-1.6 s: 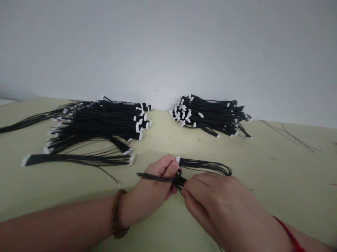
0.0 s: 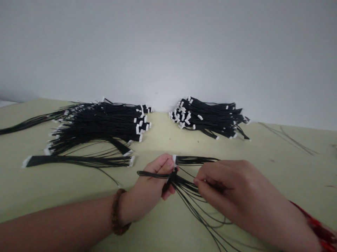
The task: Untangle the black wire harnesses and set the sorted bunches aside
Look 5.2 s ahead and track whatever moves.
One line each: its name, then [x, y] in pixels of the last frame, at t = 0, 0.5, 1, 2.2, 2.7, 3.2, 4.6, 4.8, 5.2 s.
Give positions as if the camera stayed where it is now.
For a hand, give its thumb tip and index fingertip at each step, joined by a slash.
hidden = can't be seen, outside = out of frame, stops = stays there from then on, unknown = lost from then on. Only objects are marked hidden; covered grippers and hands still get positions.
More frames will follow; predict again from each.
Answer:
black wire harness with white connectors: [183, 182] [183, 182] [184, 183] [186, 179] [182, 180] [181, 183] [184, 187] [184, 189] [184, 190]
left hand: [176, 161]/[175, 173] [175, 161]/[174, 174] [177, 162]/[175, 175] [176, 156]/[175, 167] [179, 162]/[178, 175] [181, 165]/[179, 178] [180, 163]/[177, 176] [179, 163]/[178, 179] [180, 165]/[178, 181]
right hand: [204, 181]/[211, 194] [201, 181]/[208, 193] [202, 178]/[213, 193] [211, 182]/[211, 184] [187, 194]/[196, 210] [192, 189]/[195, 202] [204, 188]/[197, 190] [210, 194]/[202, 200] [204, 196]/[195, 194]

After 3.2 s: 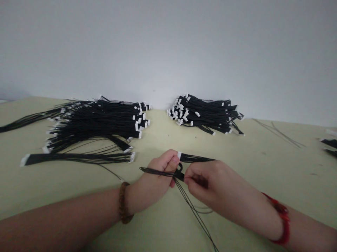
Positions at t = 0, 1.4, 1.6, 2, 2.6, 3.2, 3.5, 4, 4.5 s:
black wire harness with white connectors: [180, 175] [183, 178] [183, 179] [184, 181] [185, 178] [181, 174] [182, 176] [187, 178] [184, 180]
right hand: [191, 180]/[193, 190] [202, 177]/[196, 179] [207, 181]/[200, 188] [202, 183]/[194, 183] [211, 171]/[209, 170] [189, 189]/[192, 203] [196, 181]/[192, 187] [296, 105]/[283, 118] [204, 173]/[213, 186]

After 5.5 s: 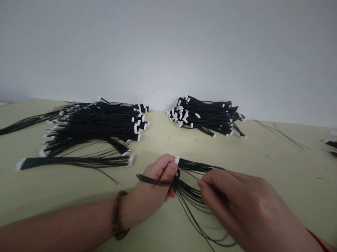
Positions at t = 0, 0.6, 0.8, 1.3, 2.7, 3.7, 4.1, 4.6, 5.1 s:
black wire harness with white connectors: [184, 188] [186, 193] [187, 196] [183, 191] [180, 170] [181, 169] [181, 170] [187, 195] [187, 193]
left hand: [178, 163]/[177, 175] [181, 168]/[181, 181] [183, 169]/[184, 182] [182, 166]/[180, 183] [170, 152]/[169, 164] [169, 148]/[168, 157] [171, 150]/[170, 161] [181, 169]/[183, 186] [179, 167]/[180, 182]
right hand: [207, 185]/[213, 200] [203, 186]/[208, 200] [200, 183]/[204, 195] [194, 188]/[192, 194] unknown

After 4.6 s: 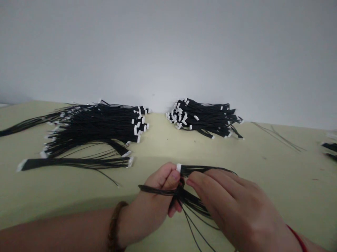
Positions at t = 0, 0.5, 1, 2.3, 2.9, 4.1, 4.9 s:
black wire harness with white connectors: [185, 196] [185, 194] [186, 199] [178, 169] [180, 173] [181, 192] [206, 157]
left hand: [180, 170]/[181, 187] [178, 168]/[179, 183] [179, 172]/[180, 187] [167, 150]/[166, 161] [170, 154]/[168, 166] [179, 176]/[175, 186] [186, 204]/[206, 196]
right hand: [201, 194]/[190, 187] [205, 194]/[196, 187] [212, 200]/[197, 197] [193, 242]/[181, 250] [296, 123]/[283, 139] [200, 188]/[203, 202] [232, 135]/[208, 139]

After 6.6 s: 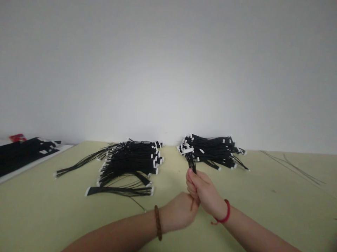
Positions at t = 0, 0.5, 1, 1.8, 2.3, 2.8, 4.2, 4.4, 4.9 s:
black wire harness with white connectors: [193, 172] [247, 217] [200, 189] [210, 162] stops
black wire harness with white connectors: [120, 190] [120, 190] [120, 190] [120, 190] [110, 207] [84, 145] [121, 136] [130, 137] [149, 156]
bunch of black wire harnesses: [132, 159] [132, 159] [132, 159] [132, 159] [132, 159] [132, 159] [131, 151] [133, 152] [138, 154]
left hand: [206, 202]/[198, 212] [202, 223]/[193, 249] [190, 237]/[189, 223] [173, 239]/[178, 222] [95, 215]/[103, 209] [97, 156]/[98, 151] [131, 138]/[130, 137] [137, 144]/[136, 141] [143, 163]/[153, 145]
right hand: [187, 170]/[191, 184] [227, 205]/[228, 227] [186, 177]/[186, 186] [192, 167]/[193, 157] [196, 167]/[197, 159] [196, 169]/[197, 161] stops

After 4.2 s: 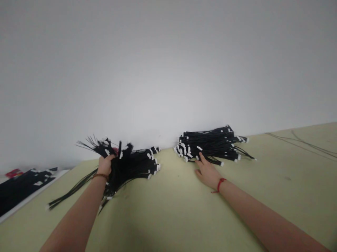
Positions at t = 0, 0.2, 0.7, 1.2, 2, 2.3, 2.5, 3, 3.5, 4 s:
black wire harness with white connectors: [105, 153] [115, 152] [140, 167] [138, 171] [134, 177] [134, 177] [134, 177] [134, 177] [126, 197] [130, 205]
bunch of black wire harnesses: [124, 165] [126, 165] [132, 167] [130, 167] [130, 164] [131, 164] [131, 164] [126, 170] stops
left hand: [120, 152]/[119, 150] [127, 157]/[127, 153] [138, 175]/[147, 152] [141, 174]/[143, 157] [135, 174]/[140, 163] [137, 160]/[137, 160] [141, 156]/[139, 155] [141, 167]/[140, 159] [144, 183]/[146, 178] [133, 200]/[139, 197]

